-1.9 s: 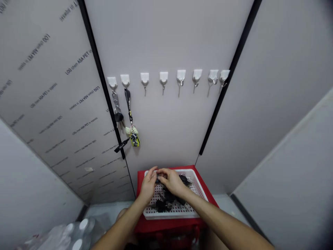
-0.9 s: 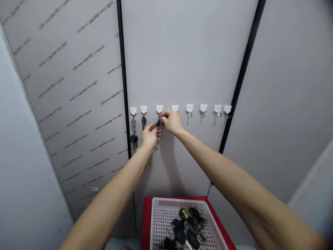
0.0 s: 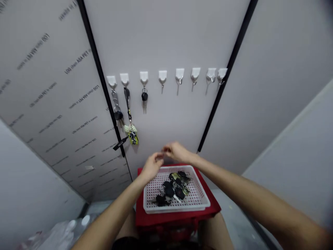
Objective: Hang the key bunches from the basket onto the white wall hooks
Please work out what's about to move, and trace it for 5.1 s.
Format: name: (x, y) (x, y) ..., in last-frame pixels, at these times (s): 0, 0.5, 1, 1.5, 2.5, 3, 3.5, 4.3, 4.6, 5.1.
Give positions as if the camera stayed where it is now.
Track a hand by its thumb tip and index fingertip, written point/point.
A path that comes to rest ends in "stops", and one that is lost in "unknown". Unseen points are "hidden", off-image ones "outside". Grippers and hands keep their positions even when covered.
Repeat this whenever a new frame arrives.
black-headed key bunch: hidden hidden hidden (165, 157) (164, 99) stops
black-headed key bunch: hidden hidden hidden hidden hidden hidden (168, 173) (159, 165) (167, 168) (181, 96)
left hand: (162, 161)/(165, 156) (167, 189)/(170, 182) (164, 179)/(167, 175) (170, 163)/(170, 159) (163, 134)/(162, 129) (162, 178)/(166, 174) (167, 183)/(171, 176) (159, 165)/(157, 166) (169, 161)/(168, 164) (182, 104)/(183, 94)
right hand: (167, 153)/(162, 153) (184, 181)/(180, 180) (169, 188)/(169, 191) (168, 151)/(167, 152) (172, 116)/(168, 111) (163, 205)/(158, 197) (169, 173)/(169, 172) (175, 164)/(172, 166) (171, 162)/(170, 164) (187, 83)/(187, 83)

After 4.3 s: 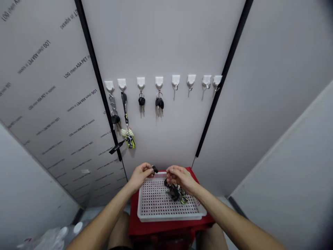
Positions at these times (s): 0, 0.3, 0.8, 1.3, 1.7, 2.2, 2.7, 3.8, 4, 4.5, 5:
black-headed key bunch: (155, 169) (162, 173) (176, 100) (173, 102) stops
black-headed key bunch with large ring: hidden hidden hidden hidden hidden hidden (175, 184) (186, 108) (187, 96) (188, 102) (188, 102)
left hand: (154, 169)/(152, 170) (163, 166)/(162, 168) (176, 109)/(177, 99) (173, 132)/(175, 122) (168, 195)/(173, 185) (166, 195)/(170, 194) (174, 190)/(174, 174) (187, 117)/(187, 108) (190, 105)/(190, 96) (175, 148)/(175, 140) (161, 189)/(166, 185)
right hand: (169, 169)/(167, 171) (165, 167)/(164, 168) (181, 88)/(181, 88) (181, 105)/(178, 103) (185, 188)/(178, 185) (180, 192)/(175, 190) (179, 182)/(171, 177) (196, 97)/(195, 96) (196, 85)/(194, 84) (190, 127)/(186, 122) (177, 204)/(171, 194)

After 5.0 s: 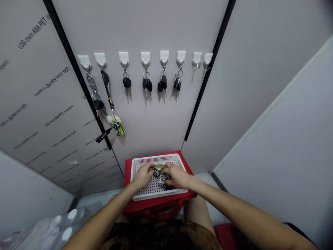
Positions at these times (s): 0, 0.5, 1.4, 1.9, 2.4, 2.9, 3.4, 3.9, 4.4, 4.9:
key bunch with olive-green fob: (158, 169) (159, 168) (168, 167) (180, 150) (198, 85) (192, 91) (189, 97) stops
black and silver key bunch: (170, 185) (170, 185) (170, 185) (170, 185) (170, 185) (170, 185) (170, 185) (166, 176) (167, 161) (179, 151)
left hand: (152, 171)/(156, 167) (152, 173)/(156, 169) (165, 165)/(167, 157) (177, 146)/(182, 144) (199, 92)/(197, 78) (191, 102)/(189, 89) (163, 171)/(166, 167) (166, 182)/(170, 175) (168, 165)/(168, 160) (180, 146)/(182, 143)
right hand: (167, 183)/(161, 175) (165, 176)/(162, 174) (166, 156)/(167, 159) (180, 132)/(180, 135) (206, 60)/(205, 63) (198, 68)/(195, 72) (176, 178)/(171, 174) (171, 181)/(166, 174) (171, 163)/(166, 159) (183, 143)/(182, 144)

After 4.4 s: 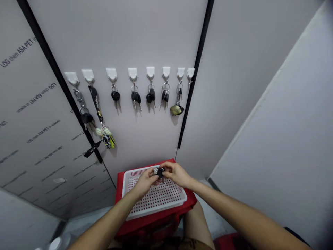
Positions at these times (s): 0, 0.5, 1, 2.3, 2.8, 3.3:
black and silver key bunch: (159, 172) (171, 161) (193, 90) (190, 92) stops
left hand: (160, 177)/(161, 171) (171, 156)/(173, 152) unknown
right hand: (164, 174)/(159, 170) (174, 153)/(172, 154) (197, 84)/(196, 83) unknown

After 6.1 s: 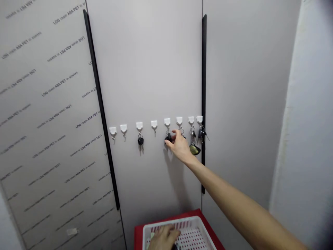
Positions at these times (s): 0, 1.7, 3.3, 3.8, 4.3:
black-headed key bunch with large ring: (182, 134) (182, 134) (186, 206) hidden hidden
left hand: (176, 245)/(176, 223) (174, 220)/(180, 208) (181, 196)/(184, 200) unknown
right hand: (168, 141)/(172, 132) (198, 152)/(197, 146) (200, 233)/(196, 236) (201, 134)/(204, 129) (201, 126)/(197, 127)

